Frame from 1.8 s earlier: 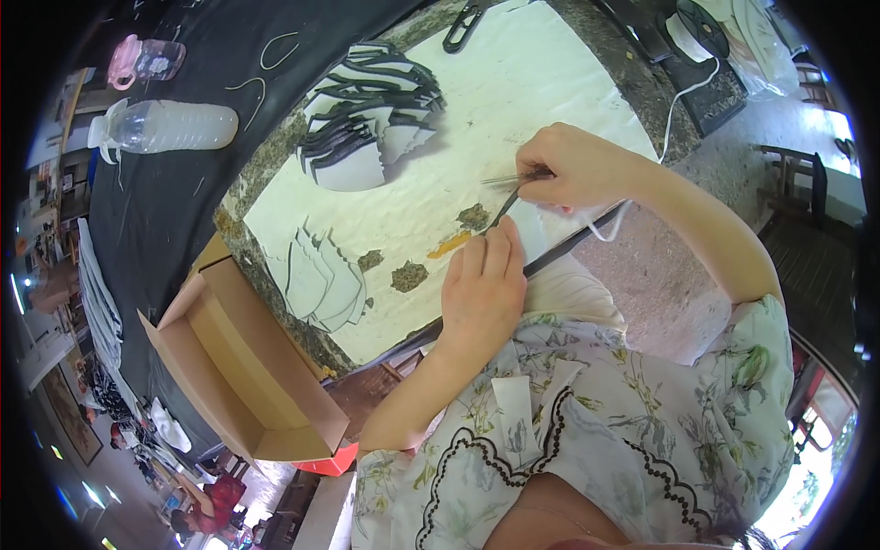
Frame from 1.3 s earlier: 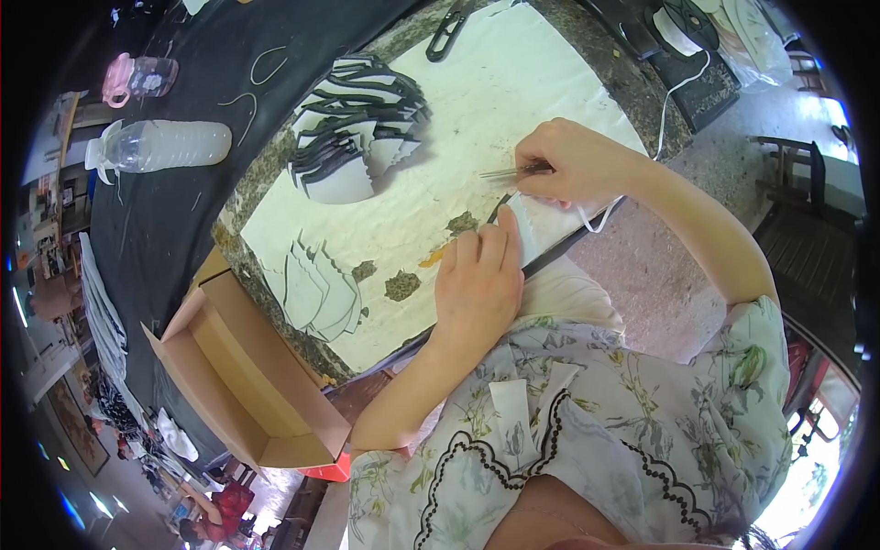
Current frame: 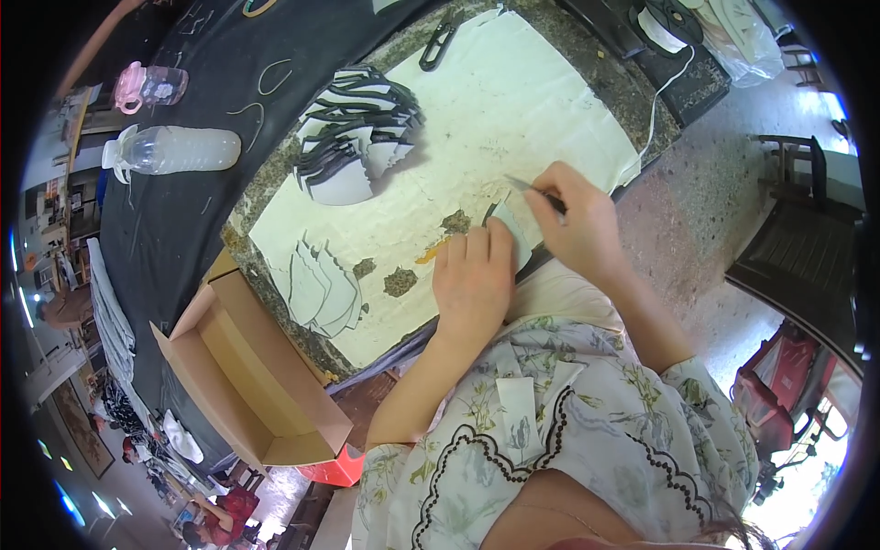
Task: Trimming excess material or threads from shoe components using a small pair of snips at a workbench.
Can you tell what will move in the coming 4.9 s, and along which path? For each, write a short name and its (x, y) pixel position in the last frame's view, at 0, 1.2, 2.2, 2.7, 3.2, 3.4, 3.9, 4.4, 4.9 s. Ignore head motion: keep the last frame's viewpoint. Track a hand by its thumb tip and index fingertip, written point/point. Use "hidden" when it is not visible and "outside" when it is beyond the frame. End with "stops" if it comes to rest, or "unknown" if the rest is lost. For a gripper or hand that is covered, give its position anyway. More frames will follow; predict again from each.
small metal thread snips: (539, 194) (461, 266) (465, 212) (474, 231) (482, 223) (479, 213) (476, 212) (469, 211) (480, 185)
thin white tape strip: (652, 126) (615, 175) (627, 165) (624, 169) (630, 158) (629, 156) (632, 154) (635, 153) (654, 137)
gray shoe piece with black edging: (514, 234) hidden (289, 301) stops
gray shoe piece with black edging: (340, 183) (340, 179) (473, 260) (471, 267) (486, 257) (488, 253) (489, 251) (491, 252) (495, 237)
left hand: (500, 250)/(494, 226) (355, 191)/(324, 174) (494, 291)/(482, 268) (483, 295)/(468, 272) (475, 282)/(459, 252) (475, 285)/(462, 250) (477, 288)/(464, 248) (481, 285)/(473, 237) (482, 267)/(477, 220)
right hand: (528, 200)/(546, 191) (440, 288)/(446, 288) (466, 236)/(481, 240) (473, 243)/(487, 247) (488, 231)/(501, 227) (485, 224)/(493, 217) (487, 221)/(495, 216) (480, 213)/(490, 205) (487, 193)/(498, 184)

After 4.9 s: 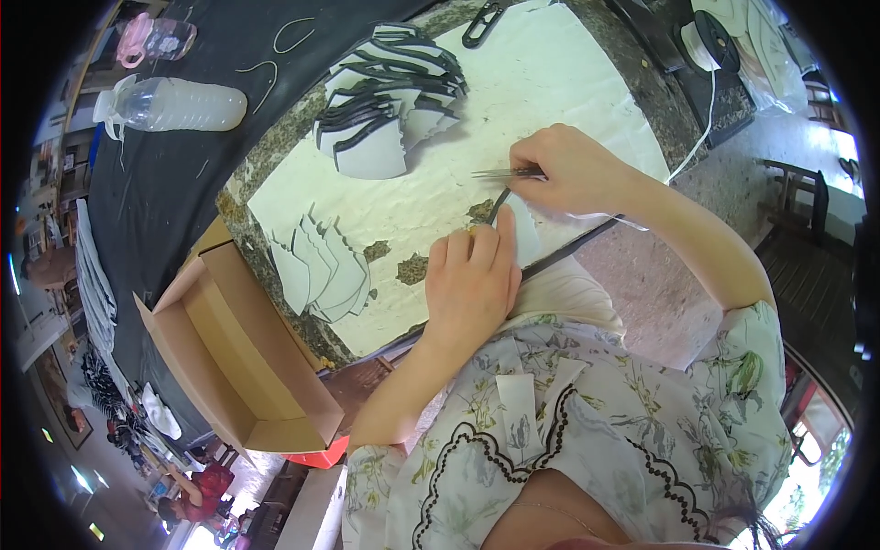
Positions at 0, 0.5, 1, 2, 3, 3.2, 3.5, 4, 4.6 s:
small metal thread snips: (512, 173) (517, 164) (565, 216) (562, 188) (488, 176) (477, 129) (508, 187) (486, 217) (489, 221)
thin white tape strip: (692, 154) (691, 150) (672, 182) (677, 174) (623, 166) (626, 144) (642, 160) (635, 155) (644, 161)
gray shoe piece with black edging: (524, 230) (525, 230) (518, 225) (346, 263) (293, 287) stops
gray shoe piece with black edging: (371, 153) (371, 153) (371, 153) (371, 153) (364, 199) (482, 235) (502, 257) (492, 267) (490, 263)
left hand: (502, 259)/(506, 210) (506, 255)/(511, 194) (502, 251)/(497, 215) (360, 300)/(346, 272) (373, 220)/(358, 196) (502, 269)/(483, 239) (500, 279)/(477, 252) (484, 287)/(476, 269) (491, 288)/(482, 267)
right hand: (519, 183)/(530, 175) (524, 176)/(536, 168) (566, 223)/(584, 209) (565, 191)/(563, 182) (449, 202)/(436, 208) (456, 153)/(446, 157) (488, 227)/(490, 222) (483, 241)/(495, 240) (489, 242)/(503, 250)

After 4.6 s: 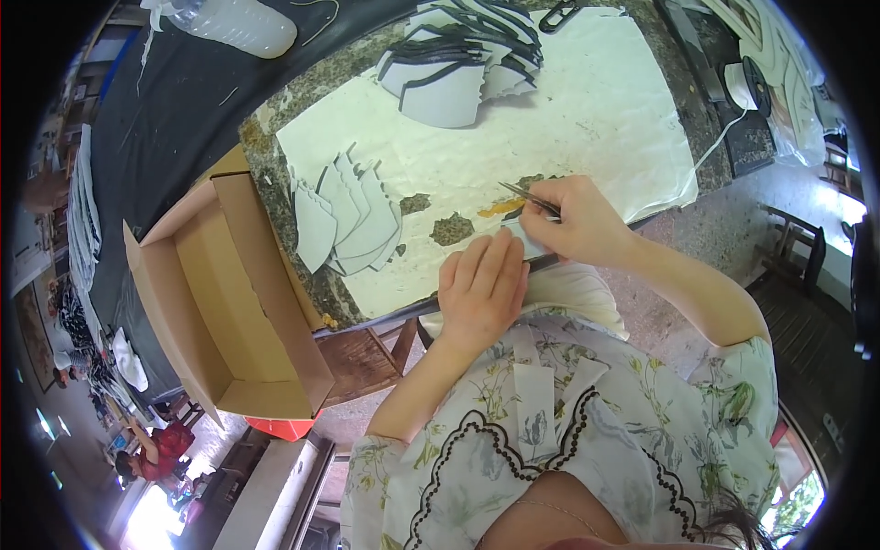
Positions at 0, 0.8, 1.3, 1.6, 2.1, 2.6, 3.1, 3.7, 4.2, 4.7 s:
small metal thread snips: (532, 198) (543, 189) (542, 181) (539, 181) (549, 165) (562, 160) (606, 205) (584, 189) (601, 186) (587, 178)
thin white tape strip: (692, 170) (701, 166) (704, 162) (702, 166) (712, 161) (715, 161) (695, 163) stops
gray shoe piece with black edging: (527, 239) (543, 232) (549, 227) (550, 229) (555, 221) (558, 218) (552, 214) stops
left hand: (519, 266)/(517, 242) (517, 259)/(515, 222) (519, 261)/(525, 217) (522, 262)/(528, 213) (525, 252)/(536, 200) (529, 243)/(549, 187) (526, 243)/(536, 199) stops
right hand: (529, 218)/(540, 229) (544, 201)/(556, 198) (547, 194)/(552, 187) (549, 195)/(552, 190) (559, 178)/(568, 174) (570, 173)/(580, 168) (603, 213)/(621, 206) (579, 193)/(598, 190) (593, 188)/(607, 185) (581, 180)/(595, 176)

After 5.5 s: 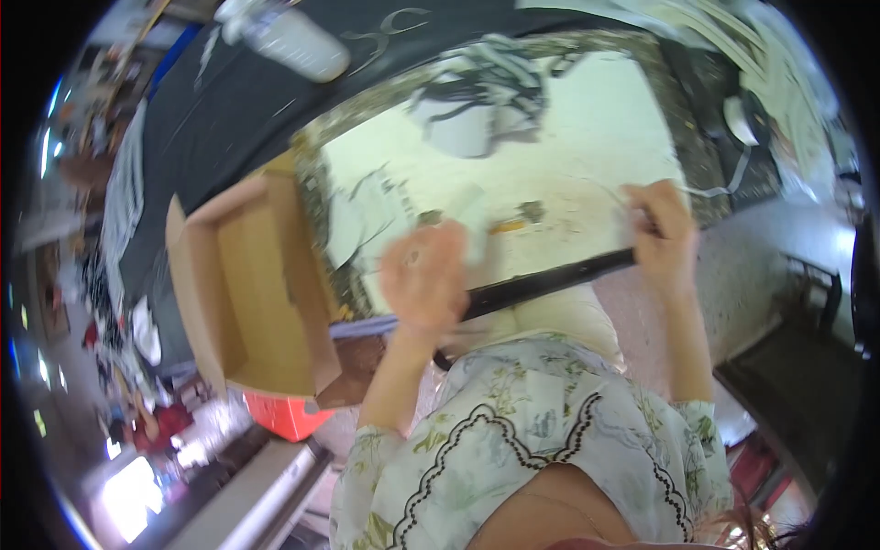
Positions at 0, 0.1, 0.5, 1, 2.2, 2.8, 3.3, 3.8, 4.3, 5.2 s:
small metal thread snips: (634, 209) (642, 194) (540, 279) (623, 152) (538, 197) (547, 194) (549, 185) (562, 171) (561, 173) (606, 193)
thin white tape strip: (694, 191) (711, 200) (702, 191) (693, 192) (683, 199) (692, 195) (697, 193) stops
gray shoe piece with black edging: (467, 223) (348, 202) (341, 225) stops
gray shoe piece with black edging: (459, 132) (459, 132) (462, 130) (510, 204) (547, 247) (556, 235) (558, 226) (563, 222) stops
left hand: (448, 258)/(456, 227) (365, 237)/(355, 206) (467, 144)/(441, 131) (515, 255)/(492, 222) (533, 276)/(529, 242) (535, 259)/(533, 224) (535, 257)/(541, 218) (541, 252)/(549, 203) (547, 245)/(561, 189) (546, 251)/(549, 201)
right hand: (639, 222)/(626, 191) (636, 194)/(637, 167) (526, 285)/(516, 274) (587, 158)/(587, 169) (540, 215)/(550, 222) (558, 205)/(568, 202) (561, 196)/(570, 191) (564, 183)/(586, 184) (576, 180)/(587, 175) (590, 197)/(611, 193)

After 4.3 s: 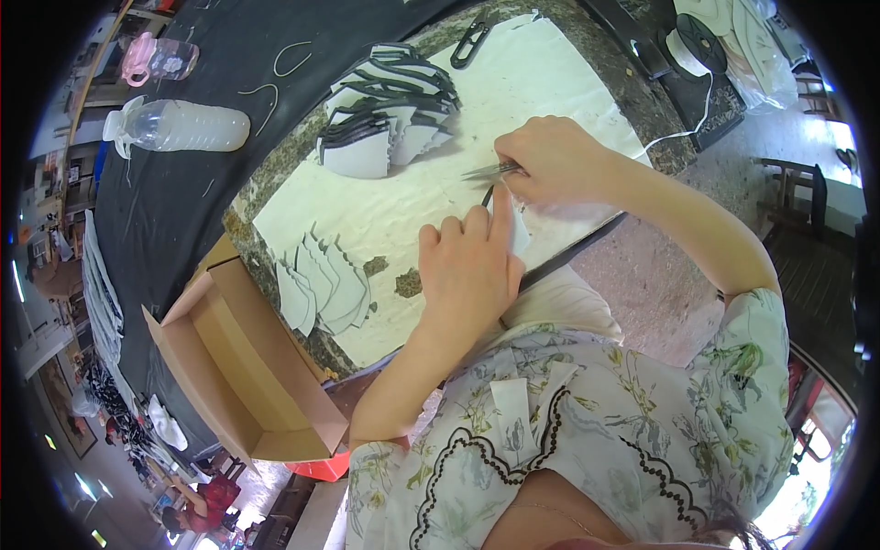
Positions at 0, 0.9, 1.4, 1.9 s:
small metal thread snips: (494, 170) (549, 178) (534, 218) (547, 176)
gray shoe piece with black edging: (513, 225) (511, 225) (438, 296) (309, 298)
left hand: (501, 253)/(498, 190) (502, 258)/(488, 208) (419, 305)/(412, 282) (336, 292)/(306, 275)
right hand: (512, 174)/(523, 163) (531, 189)/(555, 176) (546, 220)/(524, 194) (560, 181)/(552, 161)

